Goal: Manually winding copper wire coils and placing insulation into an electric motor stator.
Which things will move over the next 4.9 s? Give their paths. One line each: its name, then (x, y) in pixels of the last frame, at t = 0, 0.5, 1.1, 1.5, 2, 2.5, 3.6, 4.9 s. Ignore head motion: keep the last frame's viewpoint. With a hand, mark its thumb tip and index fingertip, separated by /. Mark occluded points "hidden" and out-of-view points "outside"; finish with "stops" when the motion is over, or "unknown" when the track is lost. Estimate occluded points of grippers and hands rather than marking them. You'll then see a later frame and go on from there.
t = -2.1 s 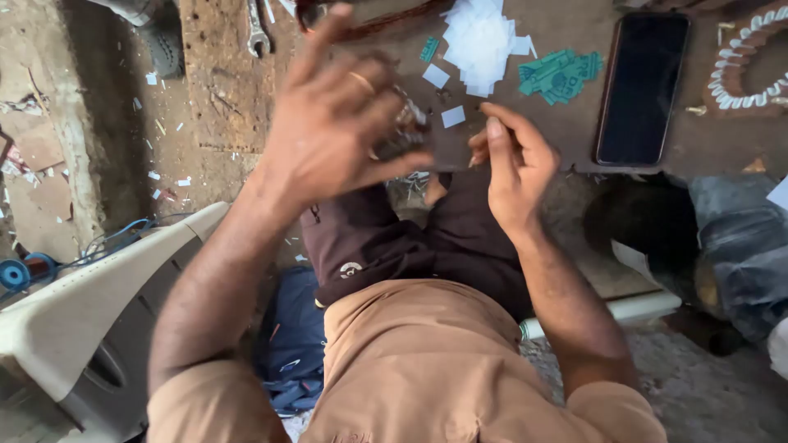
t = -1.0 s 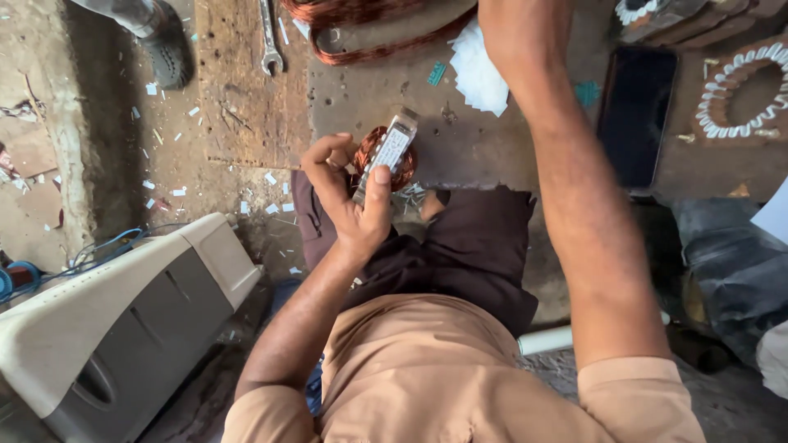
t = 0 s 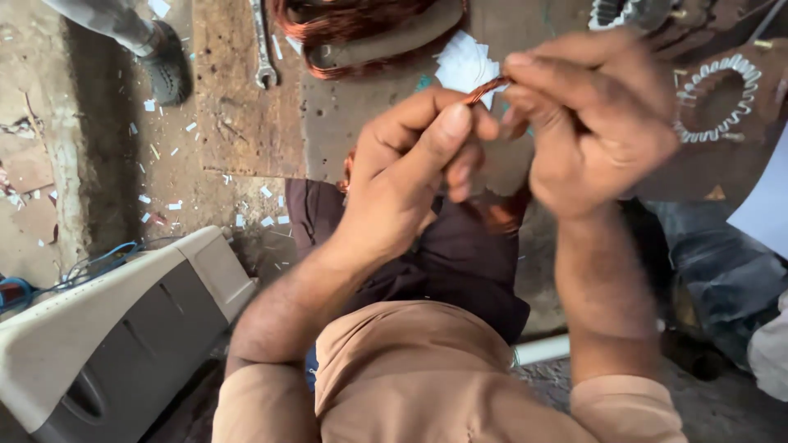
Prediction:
metal stator with copper windings and white label: (352, 170) (352, 170) (352, 170) (352, 170) (352, 170) (352, 170) (352, 170) (377, 158)
long copper wire coil loop: (492, 141) (463, 226) (456, 250) (461, 194) (445, 174) (441, 165) (457, 159) (413, 166)
left hand: (455, 116)/(485, 142) (442, 223)/(445, 228) (364, 246)/(365, 246) (367, 167)/(372, 196) (382, 136)/(389, 173) (363, 121)/(374, 161) (422, 178)/(430, 176) (353, 154)/(361, 152)
right hand: (510, 90)/(521, 58) (482, 234)/(481, 206) (580, 290)/(560, 268) (570, 191)/(550, 222) (535, 220)/(531, 209) (469, 204)/(464, 187) (446, 204)/(446, 189) (397, 191)/(403, 182)

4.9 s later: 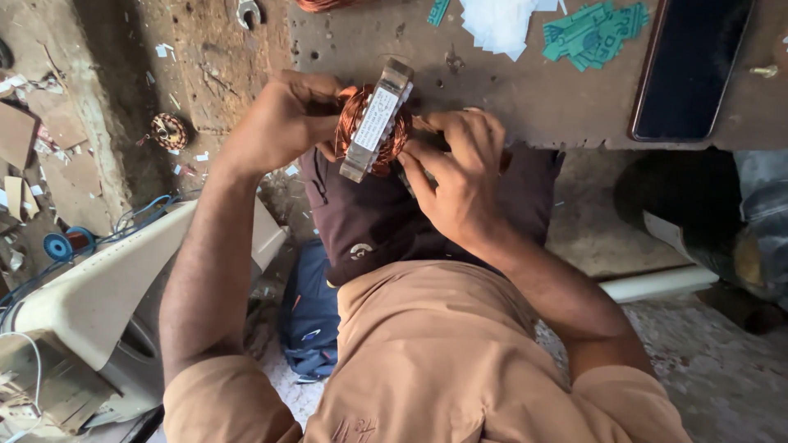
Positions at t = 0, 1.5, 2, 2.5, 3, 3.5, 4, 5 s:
metal stator with copper windings and white label: (376, 121) (377, 125) (381, 117) (379, 112) (387, 113) (387, 113) (387, 113) (389, 106)
long copper wire coil loop: (421, 127) (418, 150) (431, 145) (444, 138) (437, 134) (437, 134) (437, 134) (431, 117)
small green insulation strip: hidden hidden hidden hidden (585, 57) (470, 174) (464, 212) hidden
left hand: (351, 115)/(361, 112) (351, 108)/(364, 96) (365, 102)/(370, 78) (350, 88)/(356, 71) (256, 94)/(244, 91) (457, 185)/(464, 156) (446, 227)/(443, 198) (365, 86)/(373, 72)
right hand: (404, 157)/(410, 146) (425, 133)/(422, 122) (414, 94)/(413, 45) (576, 54)/(573, 20) (589, 55)/(598, 54) (487, 177)/(494, 158) (460, 219)/(475, 192) (428, 108)/(429, 101)

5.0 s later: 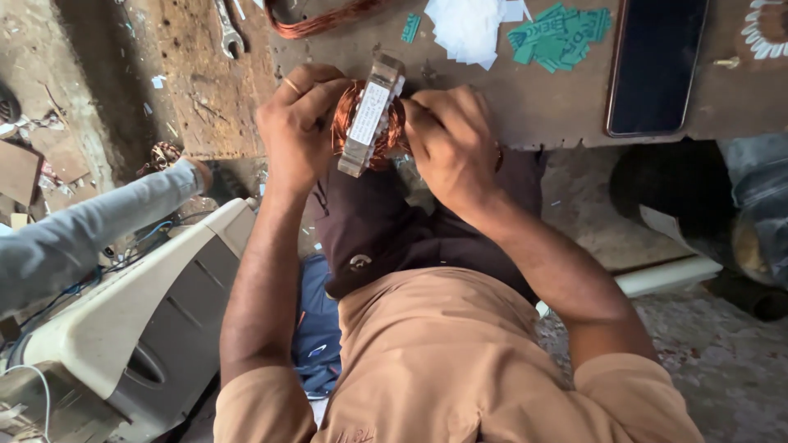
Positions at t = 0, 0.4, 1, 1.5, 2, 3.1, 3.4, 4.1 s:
long copper wire coil loop: (409, 123) (407, 124) (434, 133) (434, 133) (434, 133) (422, 122) stops
small green insulation strip: hidden hidden (539, 30) (552, 27) (450, 178) (404, 146) hidden hidden
left hand: (345, 99)/(352, 85) (349, 99)/(348, 83) (344, 96)/(345, 81) (336, 91)/(340, 78) (438, 201)/(424, 149) (330, 133)/(341, 114) (338, 134)/(345, 114) (341, 135)/(346, 115)
right hand: (408, 115)/(407, 108) (412, 129)/(403, 106) (549, 43)/(553, 20) (566, 27)/(566, 26) (475, 173)/(480, 155) (400, 152)/(408, 138) (396, 152)/(408, 138) (405, 163)/(400, 151)

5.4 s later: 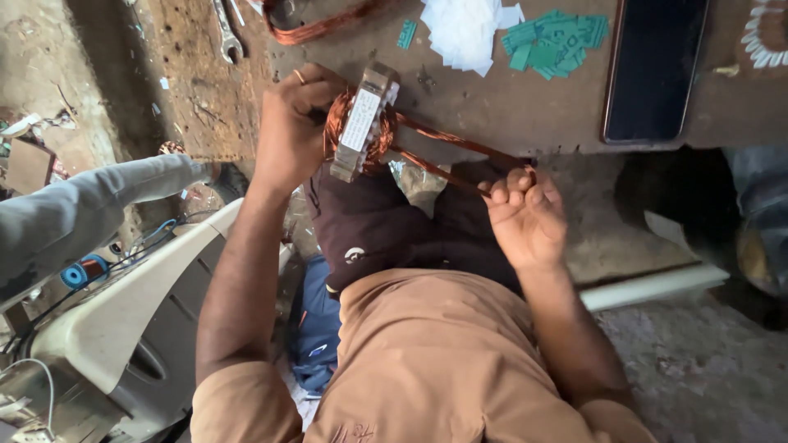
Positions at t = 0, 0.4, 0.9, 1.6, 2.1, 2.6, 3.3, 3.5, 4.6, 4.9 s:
metal stator with copper windings and white label: (361, 121) (366, 108) (366, 108) (366, 108) (366, 108) (371, 119) (375, 130) (375, 121) stops
long copper wire coil loop: (443, 153) (450, 151) (461, 160) (452, 151) (434, 126) (465, 103) (423, 122) stops
left hand: (364, 111)/(354, 97) (333, 63)/(333, 53) (548, 156)/(535, 139) (570, 119)/(539, 103) (518, 19)/(512, 17) unknown
right hand: (539, 191)/(532, 173) (534, 184)/(526, 170) (560, 169)/(559, 164) (495, 183)/(489, 178) (456, 105)/(453, 107) (450, 116)/(443, 91) (395, 164)/(396, 160) (400, 164)/(398, 159) (396, 158)/(400, 148) (396, 157)/(402, 148)

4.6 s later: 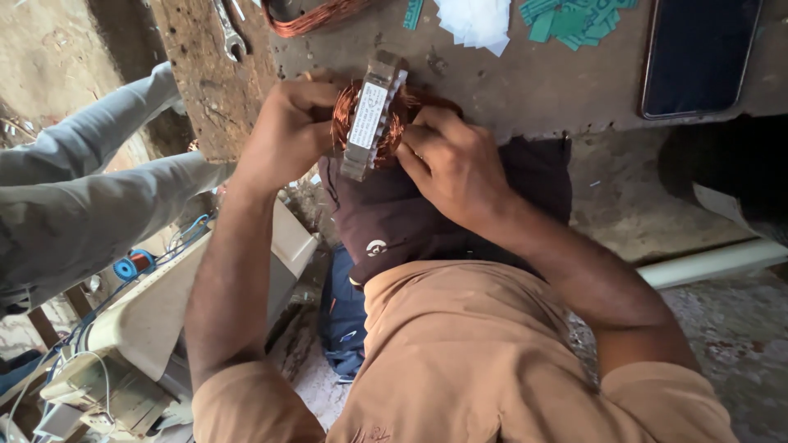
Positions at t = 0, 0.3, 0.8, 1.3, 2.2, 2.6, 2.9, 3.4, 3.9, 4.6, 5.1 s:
long copper wire coil loop: (421, 108) (421, 107) (412, 102) (406, 96) (404, 101) (401, 102) (407, 107) (427, 130) (423, 132) (411, 129) (424, 130)
left hand: (362, 128)/(369, 115) (367, 126)/(370, 111) (339, 112)/(329, 109) (354, 102)/(358, 92) (355, 97)/(366, 86) (351, 107)/(359, 88) (339, 105)/(332, 77) (341, 106)/(354, 91) (330, 113)/(341, 113) (349, 112)/(358, 102) (327, 110)/(354, 96)
right hand: (400, 149)/(403, 139) (401, 149)/(406, 139) (406, 154)/(401, 138) (406, 145)/(401, 134) (407, 158)/(396, 144) (415, 155)/(407, 125) (446, 115)/(448, 75) (463, 145)/(473, 131) (437, 116)/(434, 102) (426, 114)/(423, 93) (446, 126)/(441, 112)

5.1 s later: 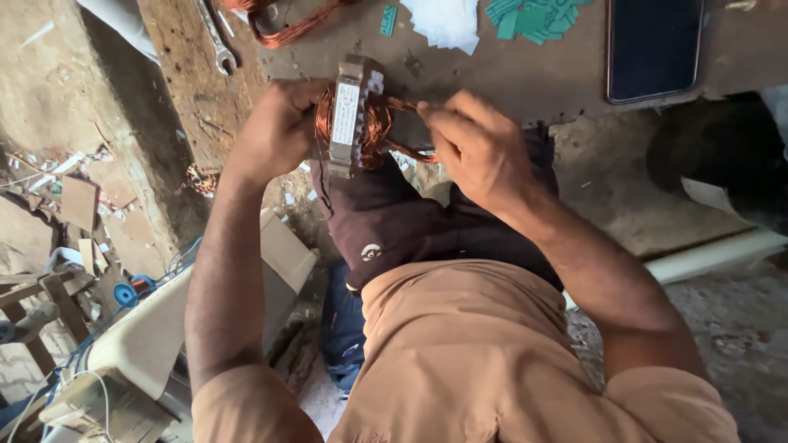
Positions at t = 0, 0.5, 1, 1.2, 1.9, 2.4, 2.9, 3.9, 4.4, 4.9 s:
metal stator with copper windings and white label: (350, 116) (351, 110) (357, 112) (348, 113) (344, 112) (348, 112) (349, 117) (350, 121) (342, 118) (329, 141)
long copper wire coil loop: (410, 127) (397, 124) (397, 123) (395, 123) (390, 121) (413, 124) (390, 115) (418, 142) (417, 134) (401, 114)
left hand: (316, 112)/(341, 98) (342, 103)/(344, 87) (341, 98)/(340, 85) (342, 100)/(339, 87) (340, 87)/(335, 57) (328, 91)/(346, 53) (339, 113)/(332, 110) (377, 114)/(384, 67) (383, 116)/(379, 74) (356, 106)/(330, 65)
right hand: (432, 121)/(425, 107) (400, 119)/(387, 97) (402, 104)/(394, 90) (402, 99)/(395, 88) (397, 105)/(396, 100) (444, 118)/(442, 109) (400, 162)/(385, 144) (458, 162)/(447, 153) (469, 153)/(452, 151) (436, 163)/(412, 126)

